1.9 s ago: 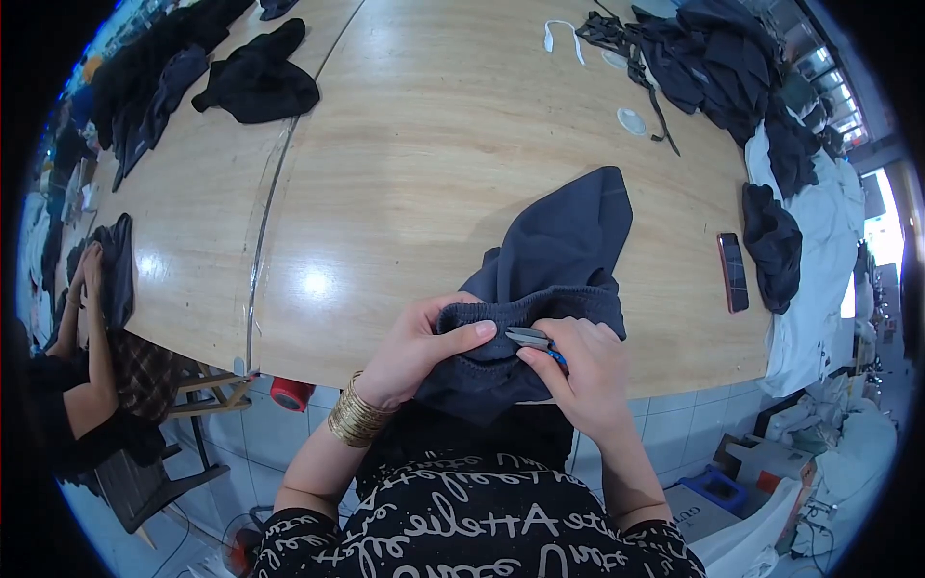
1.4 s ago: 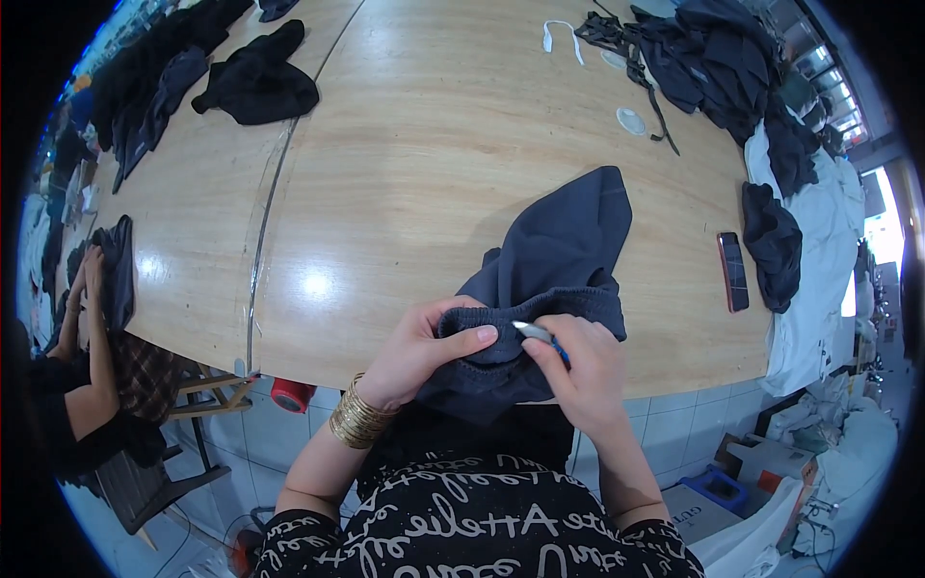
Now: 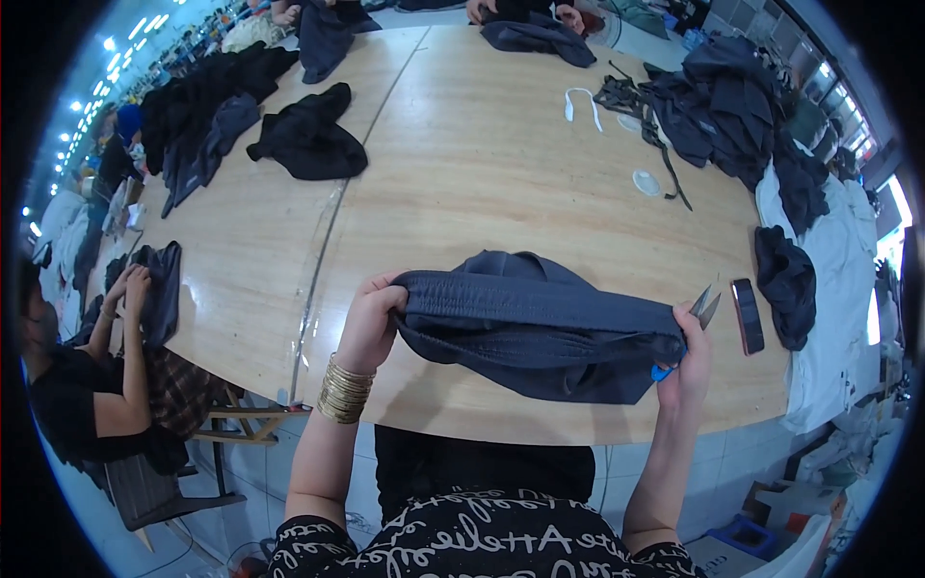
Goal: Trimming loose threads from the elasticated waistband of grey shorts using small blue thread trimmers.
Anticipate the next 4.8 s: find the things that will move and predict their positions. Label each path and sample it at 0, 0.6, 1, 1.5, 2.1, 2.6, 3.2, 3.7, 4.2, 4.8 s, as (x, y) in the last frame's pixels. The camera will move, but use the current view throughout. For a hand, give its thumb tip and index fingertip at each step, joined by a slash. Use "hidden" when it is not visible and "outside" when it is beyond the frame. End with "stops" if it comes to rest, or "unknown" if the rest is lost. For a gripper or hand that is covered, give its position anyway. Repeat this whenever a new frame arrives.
grey shorts: (532, 321) (542, 347) (487, 299) (470, 323) (465, 318) (481, 320) stops
blue thread trimmers: (691, 329) (636, 291) (669, 281) (606, 323) (607, 318) (549, 370) (562, 360) (555, 370) (577, 358) (554, 370)
left hand: (405, 298)/(426, 286) (439, 315)/(460, 275) (351, 306)/(374, 295) (420, 354)/(435, 318) (479, 341)/(484, 345) (494, 365)/(500, 363) (496, 365)/(500, 364) (502, 371)/(501, 363) (503, 362)/(507, 359) (503, 360)/(508, 362)
right hand: (683, 305)/(681, 317) (598, 296)/(609, 286) (657, 255)/(648, 254) (573, 318)/(583, 319) (583, 323)/(602, 288) (536, 379)/(548, 351) (545, 372)/(558, 348) (525, 373)/(534, 351) (543, 365)/(556, 350) (539, 381)/(557, 360)

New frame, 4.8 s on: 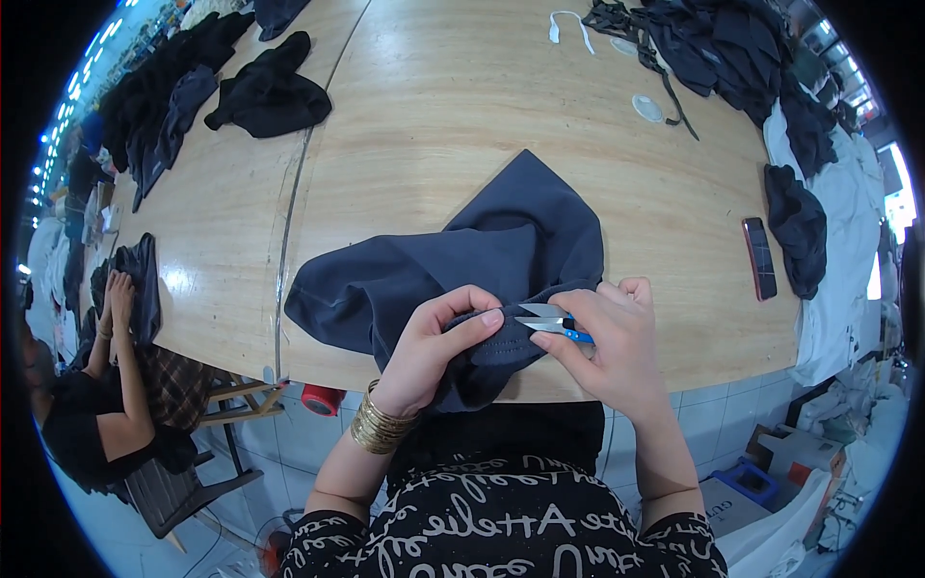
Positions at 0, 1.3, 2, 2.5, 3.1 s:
right hand: (540, 338)/(559, 311) (532, 340)/(557, 319) (544, 336)/(560, 309) (533, 333)/(536, 317) (531, 329)/(538, 310)

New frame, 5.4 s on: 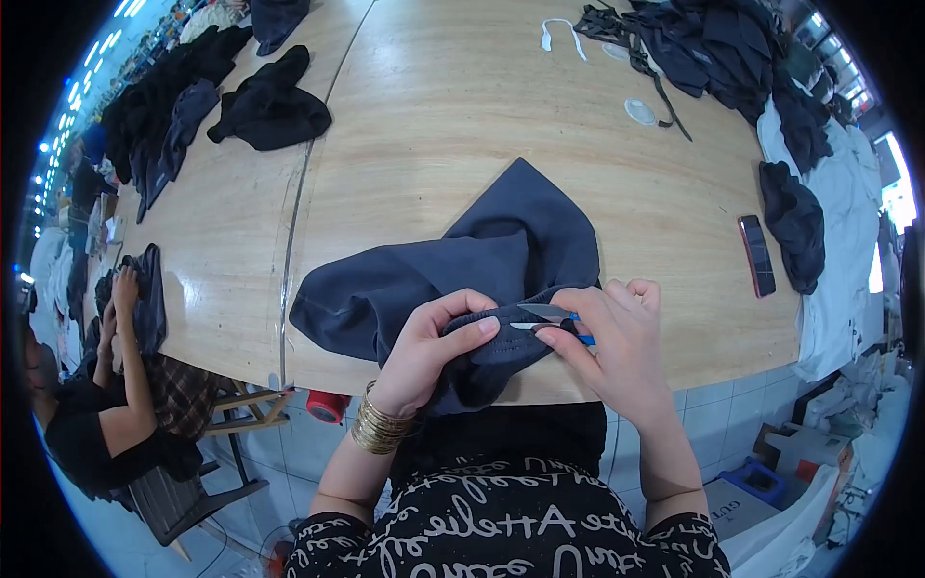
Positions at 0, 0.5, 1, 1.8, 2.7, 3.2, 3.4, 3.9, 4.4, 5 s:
blue thread trimmers: (555, 322) (553, 322) (557, 320) (553, 332) (565, 325) (553, 331) (553, 330) (546, 333) (598, 327) (574, 338)
right hand: (545, 333)/(562, 307) (546, 333)/(563, 307) (542, 329)/(558, 307) (538, 347)/(557, 323) (544, 336)/(561, 319) (540, 337)/(555, 321) (539, 339)/(557, 321) (535, 340)/(551, 324) (545, 339)/(551, 322) (541, 357)/(564, 313)

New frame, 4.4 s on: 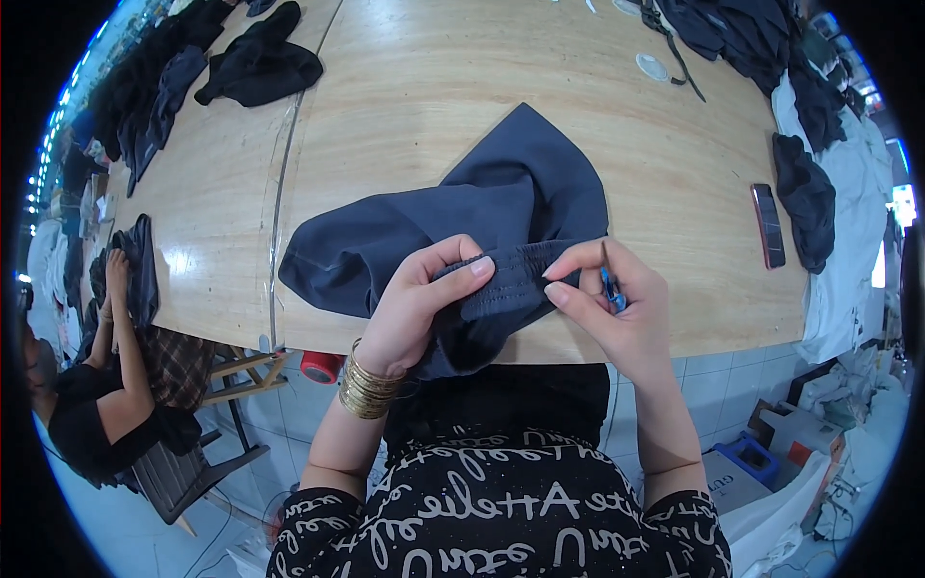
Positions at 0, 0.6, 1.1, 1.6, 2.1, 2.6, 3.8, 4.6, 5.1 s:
blue thread trimmers: (610, 282) (584, 292) (563, 303) (564, 302) (584, 291) (564, 297) (543, 302) (553, 283) (540, 277)
left hand: (485, 265)/(485, 279) (498, 293)/(493, 261) (507, 305)/(499, 270) (508, 304)/(503, 271) (509, 298)/(506, 246) (496, 297)/(506, 271) (495, 284)/(487, 277) (482, 270)/(480, 244) (487, 276)/(483, 247)
right hand: (552, 293)/(559, 274) (547, 312)/(574, 264) (560, 313)/(577, 281) (564, 311)/(578, 281) (559, 312)/(574, 277) (541, 312)/(560, 288) (527, 317)/(544, 295) (519, 296)/(534, 269) (529, 277)/(539, 257)

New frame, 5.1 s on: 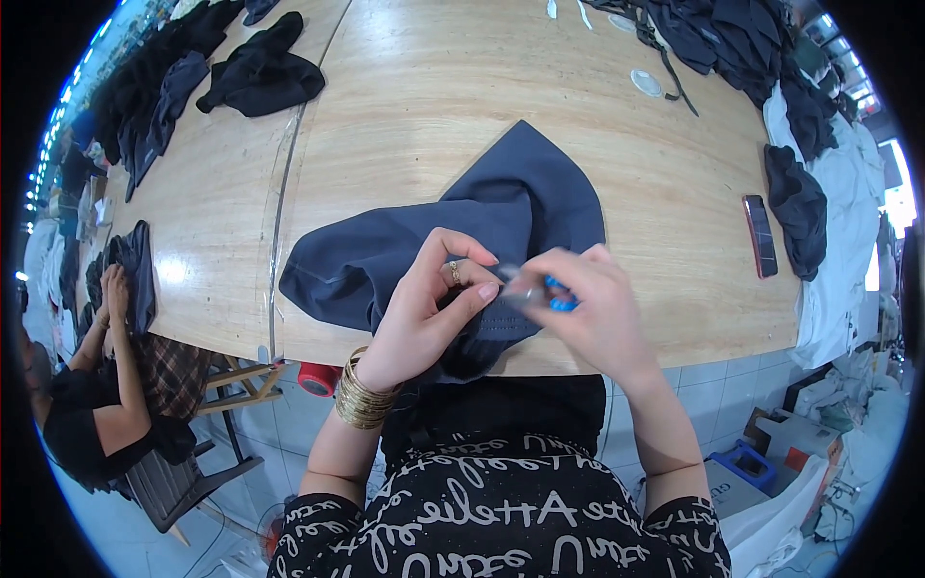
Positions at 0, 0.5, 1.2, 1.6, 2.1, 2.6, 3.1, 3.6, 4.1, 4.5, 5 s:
blue thread trimmers: (541, 290) (580, 279) (568, 276) (567, 305) (567, 306) (567, 307) (564, 305) (568, 307) (567, 308) (571, 303) (569, 319)
left hand: (489, 289)/(485, 261) (479, 279)/(472, 244) stops
right hand: (529, 290)/(539, 270) (542, 284)/(547, 288) (528, 285)/(540, 267) (548, 323)/(566, 284) unknown

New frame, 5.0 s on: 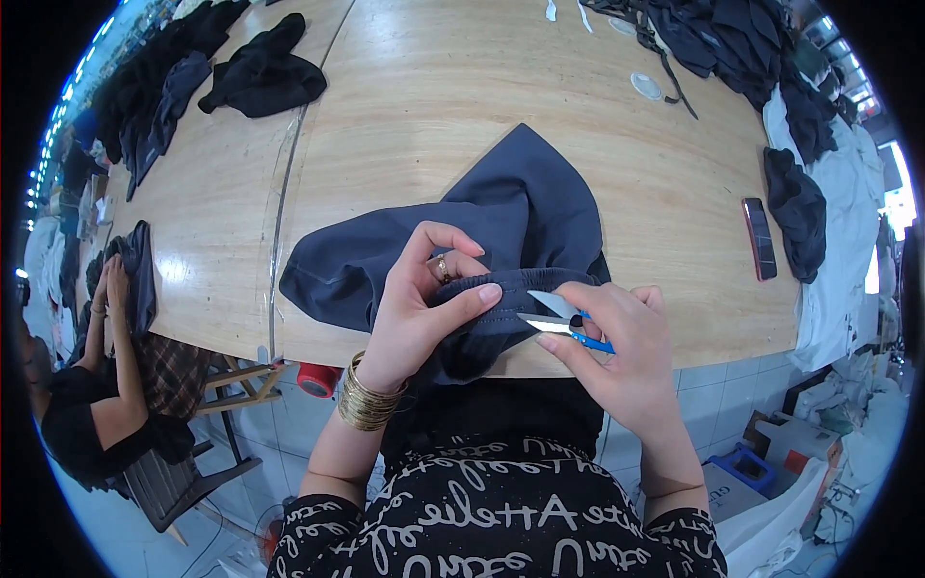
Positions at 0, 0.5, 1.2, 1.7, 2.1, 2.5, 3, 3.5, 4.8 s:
blue thread trimmers: (568, 321) (583, 309) (585, 322) (553, 323) (550, 325) (579, 324) (597, 302) (612, 304) (568, 322)
left hand: (494, 294)/(474, 251) (492, 301)/(473, 250) (505, 301)/(484, 251) (514, 303)/(495, 258) (516, 303)/(496, 259) (513, 304)/(493, 260) (509, 301)/(489, 258) (508, 302)/(491, 259) (510, 323)/(489, 263)
right hand: (546, 341)/(564, 298) (528, 314)/(540, 296) (538, 330)/(546, 310) (540, 331)/(548, 303) (539, 336)/(542, 307) (544, 335)/(549, 309) (555, 324)/(566, 292) (552, 324)/(567, 293) (553, 337)/(570, 305)

